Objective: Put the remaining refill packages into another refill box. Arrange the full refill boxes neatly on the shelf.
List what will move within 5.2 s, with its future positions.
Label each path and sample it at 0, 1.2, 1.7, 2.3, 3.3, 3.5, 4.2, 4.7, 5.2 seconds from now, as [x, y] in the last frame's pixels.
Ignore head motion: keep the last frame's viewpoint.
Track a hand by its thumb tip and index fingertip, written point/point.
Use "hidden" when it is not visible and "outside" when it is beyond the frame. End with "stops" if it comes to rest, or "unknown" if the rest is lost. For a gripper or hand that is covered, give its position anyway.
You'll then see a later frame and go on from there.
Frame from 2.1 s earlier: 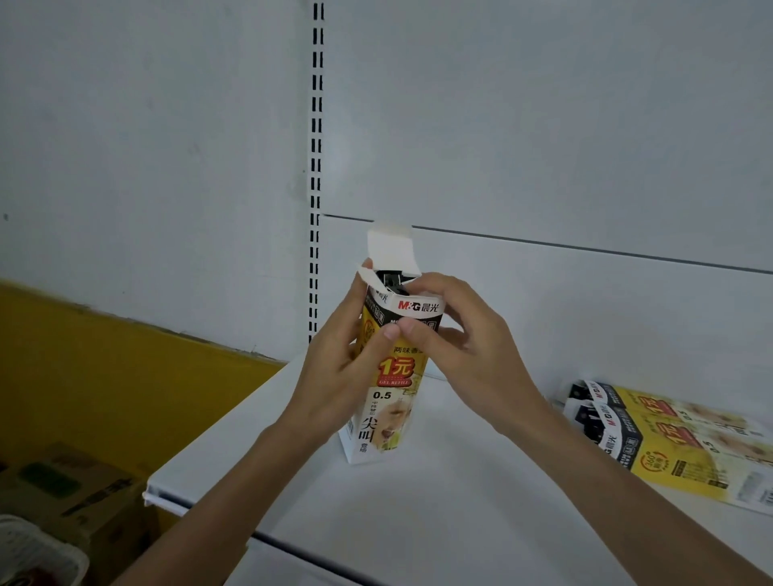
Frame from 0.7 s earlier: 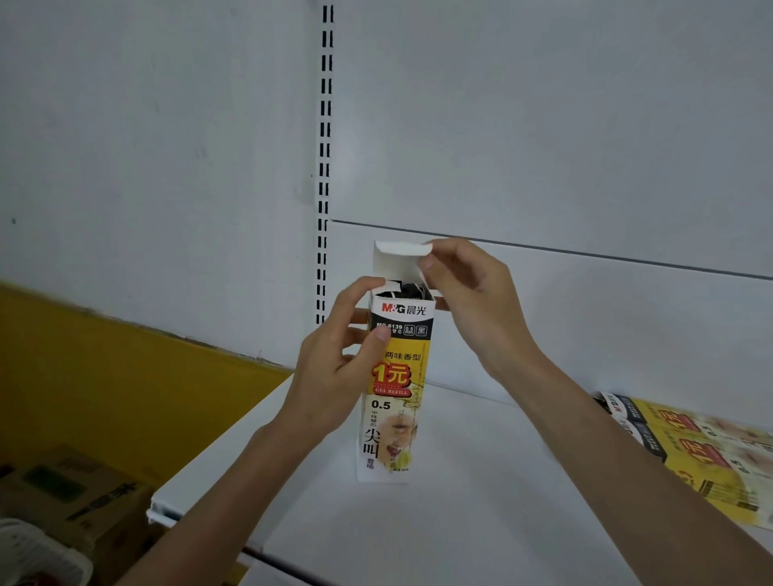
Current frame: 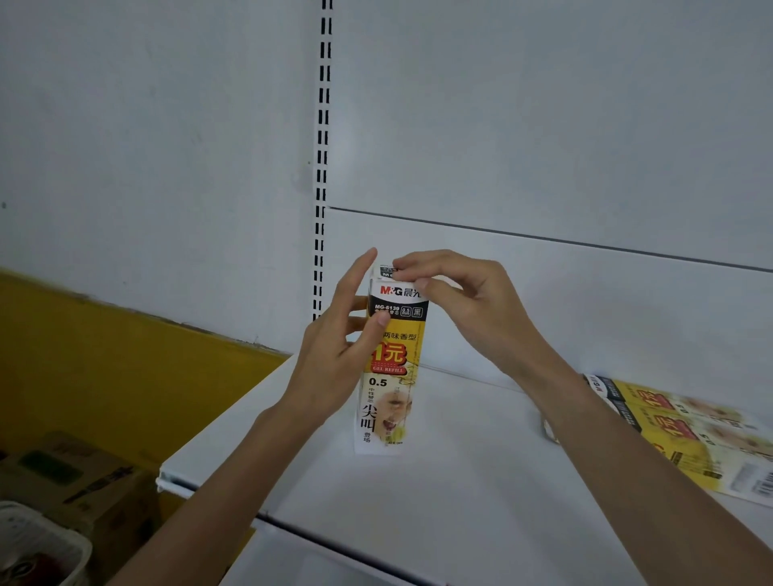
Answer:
yellow and white refill box: [390, 360] [696, 514] [759, 521] outside outside stops
yellow and white refill box: [676, 447] [676, 447] [687, 431] [705, 434] [737, 496] [734, 492] [752, 501] [767, 500] outside
left hand: [390, 305]/[378, 252] [638, 520]/[618, 469] [651, 496]/[589, 428] [694, 504]/[650, 440] [737, 430]/[728, 317] [737, 434]/[750, 329] [741, 438]/outside [752, 443]/[755, 335] [737, 440]/[748, 355]
right hand: [414, 277]/[394, 273] outside outside outside outside [770, 403]/[764, 332] outside outside outside/[769, 363]

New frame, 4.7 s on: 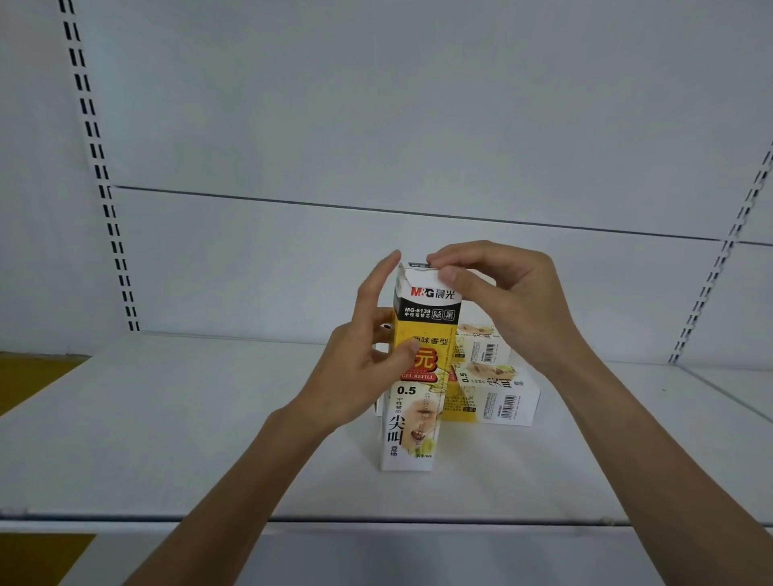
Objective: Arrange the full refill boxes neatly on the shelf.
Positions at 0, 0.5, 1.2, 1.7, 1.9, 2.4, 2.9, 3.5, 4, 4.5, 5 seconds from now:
yellow and white refill box: [463, 395] [463, 395] [463, 395] [456, 366] [457, 361] [465, 357] [458, 359] [492, 369] stops
yellow and white refill box: [419, 369] [418, 374] [456, 423] [449, 404] [448, 398] [458, 398] [457, 397] [474, 409] stops
yellow and white refill box: [465, 346] [465, 346] [465, 346] [465, 346] [465, 346] [454, 334] [480, 324] [443, 329] [441, 393] stops
left hand: [427, 335]/[408, 257] [423, 336]/[412, 273] [407, 441]/[356, 363] [400, 424]/[395, 359] [398, 413]/[394, 358] [420, 413]/[399, 344] [420, 412]/[389, 341] [447, 307]/[374, 239] [449, 375]/[433, 280] [457, 349]/[433, 282] [460, 357]/[426, 261]
right hand: [441, 270]/[431, 262] [443, 275]/[423, 276] [498, 450]/[525, 352] [489, 439]/[477, 375] [484, 430]/[473, 372] [490, 367]/[493, 332] [510, 352]/[518, 319] [435, 445]/[475, 378] [486, 300]/[461, 283] [467, 274]/[472, 237] [452, 277]/[444, 267]

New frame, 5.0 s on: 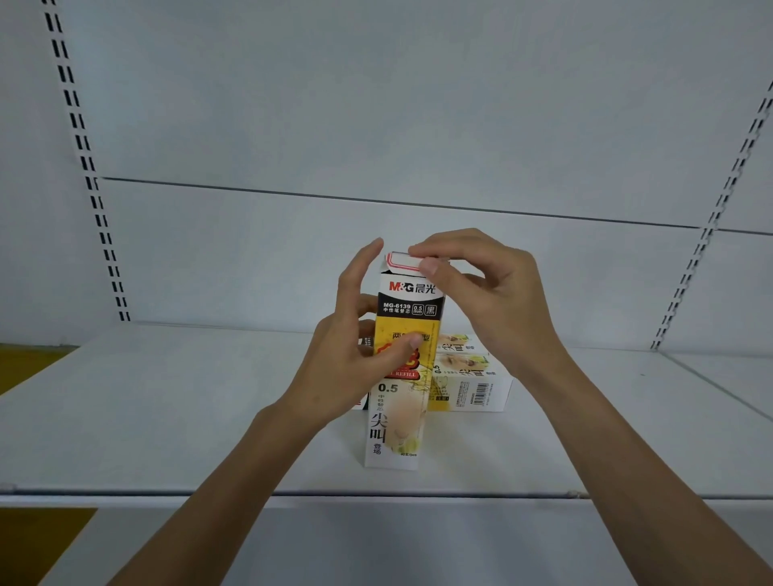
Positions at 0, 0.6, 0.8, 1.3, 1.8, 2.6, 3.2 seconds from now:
yellow and white refill box: [444, 343] [444, 343] [444, 343] [416, 334] [409, 325] [409, 315] [417, 317]
yellow and white refill box: [441, 387] [441, 387] [441, 387] [418, 355] [412, 345] stops
yellow and white refill box: [403, 366] [392, 368] [421, 419] [420, 399] [416, 386] [411, 382] [407, 381]
left hand: [426, 336]/[393, 244] [377, 335]/[321, 308] [385, 430]/[326, 381] [373, 426]/[346, 323] [379, 410]/[345, 320] [365, 398]/[356, 319] [349, 314]/[373, 337]
right hand: [420, 260]/[410, 250] [417, 431]/[433, 362] [465, 447]/[450, 394] [466, 434]/[479, 339] [450, 396]/[453, 337] [468, 353]/[460, 342] [466, 352]/[458, 331]

